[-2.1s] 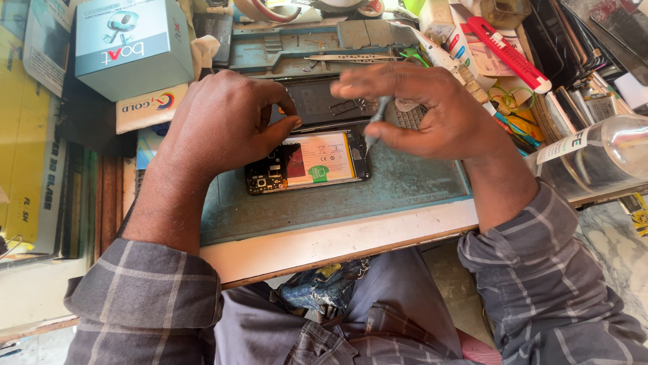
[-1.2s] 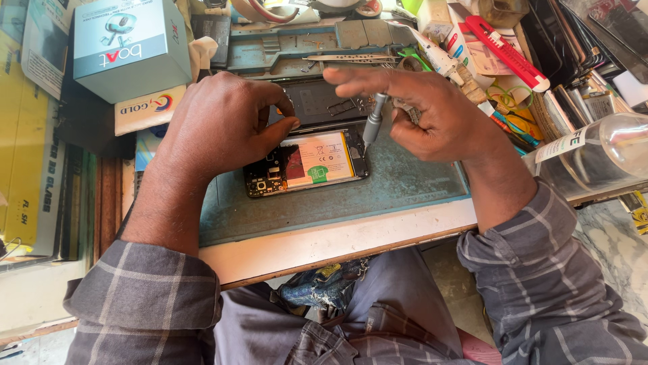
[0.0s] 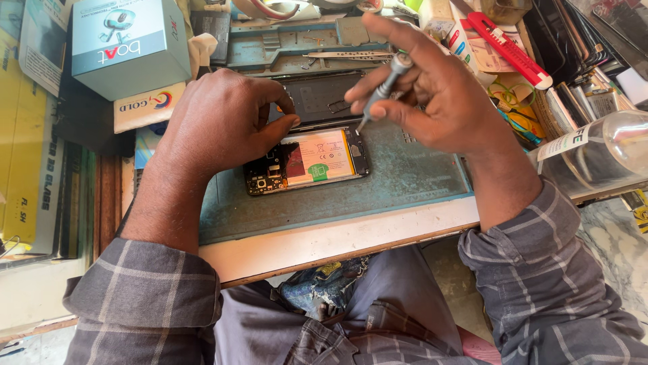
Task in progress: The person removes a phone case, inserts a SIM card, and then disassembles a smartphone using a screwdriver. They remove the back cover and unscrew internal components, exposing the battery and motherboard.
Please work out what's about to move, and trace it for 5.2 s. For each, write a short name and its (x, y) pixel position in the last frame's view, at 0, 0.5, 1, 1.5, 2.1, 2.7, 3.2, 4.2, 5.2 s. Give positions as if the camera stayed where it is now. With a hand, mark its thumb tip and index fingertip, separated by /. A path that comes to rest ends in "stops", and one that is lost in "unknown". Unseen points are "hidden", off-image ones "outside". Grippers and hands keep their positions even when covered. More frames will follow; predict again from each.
silver-grey precision screwdriver: (382, 93) (391, 55) (396, 50) (384, 62) (361, 121) (367, 131) (363, 141) (361, 136) (367, 136)
left hand: (289, 124)/(283, 110) (290, 123)/(283, 112) (302, 148)/(291, 117) (303, 184)/(293, 124) (299, 169)/(294, 123) (300, 171)/(294, 124) (300, 167)/(292, 122) (302, 167)/(291, 127) (300, 155)/(288, 122)
right hand: (376, 109)/(369, 30) (383, 49)/(389, 43) (385, 48)/(387, 40) (369, 80)/(376, 52) (358, 150)/(336, 93) (356, 164)/(350, 123) (360, 161)/(333, 122) (370, 142)/(324, 101) (391, 134)/(327, 93)

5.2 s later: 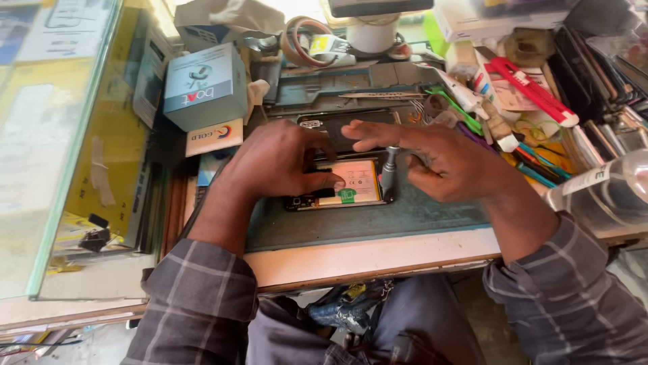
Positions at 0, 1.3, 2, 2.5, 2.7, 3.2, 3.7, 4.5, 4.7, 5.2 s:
silver-grey precision screwdriver: (388, 171) (411, 98) (398, 122) (388, 160) (388, 160) (399, 176) (388, 168) (391, 166) (391, 169) (389, 162)
left hand: (329, 188)/(319, 160) (333, 183)/(325, 158) (334, 190)/(323, 159) (334, 189)/(323, 158) (334, 191)/(323, 159) (331, 193)/(321, 166) (328, 193)/(324, 162) (332, 195)/(324, 161) (332, 195)/(322, 161) (313, 185)/(308, 164)
right hand: (410, 169)/(353, 137) (398, 110)/(401, 80) (390, 132)/(387, 109) (383, 183)/(362, 150) (382, 183)/(362, 150) (399, 190)/(371, 173) (398, 182)/(354, 143) (408, 176)/(360, 150) (403, 175)/(358, 151) (387, 186)/(354, 128)

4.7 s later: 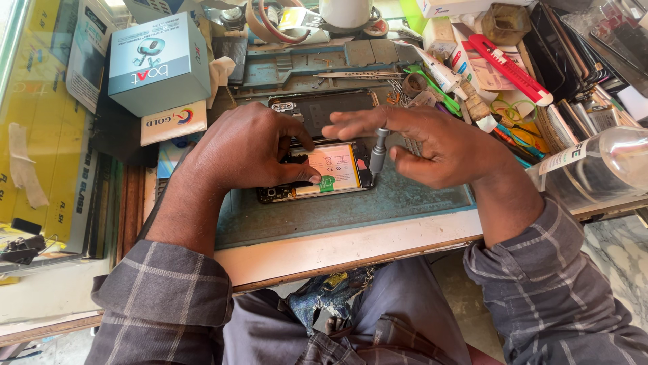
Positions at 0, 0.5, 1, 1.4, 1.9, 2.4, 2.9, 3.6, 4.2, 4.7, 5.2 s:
silver-grey precision screwdriver: (378, 153) (376, 145) (358, 164) (340, 270) (401, 132) (393, 151) (409, 165) stops
left hand: (314, 181)/(303, 144) (292, 171)/(286, 147) (320, 160)/(307, 147) (323, 168)/(315, 157) (325, 168)/(316, 152) (329, 170)/(319, 151) (315, 134)/(286, 130) (317, 136)/(293, 135) (334, 190)/(353, 169) (345, 199)/(364, 178) (345, 199)/(364, 178)
right hand: (390, 159)/(342, 133) (373, 172)/(337, 107) (391, 172)/(348, 155) (360, 237)/(358, 225) (435, 102)/(427, 108) (393, 166)/(365, 150) (401, 185)/(387, 176) stops

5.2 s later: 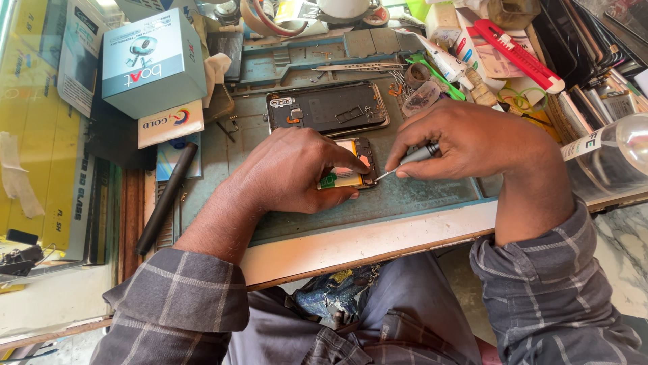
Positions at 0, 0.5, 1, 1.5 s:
silver-grey precision screwdriver: (413, 158) (413, 135) (409, 137) (390, 130)
left hand: (350, 197)/(369, 174) (362, 199)/(362, 147) (377, 190)/(342, 155) (377, 191)/(348, 149)
right hand: (403, 178)/(392, 167) (423, 119)/(416, 102) (400, 128)/(395, 111) (388, 146)/(380, 115)

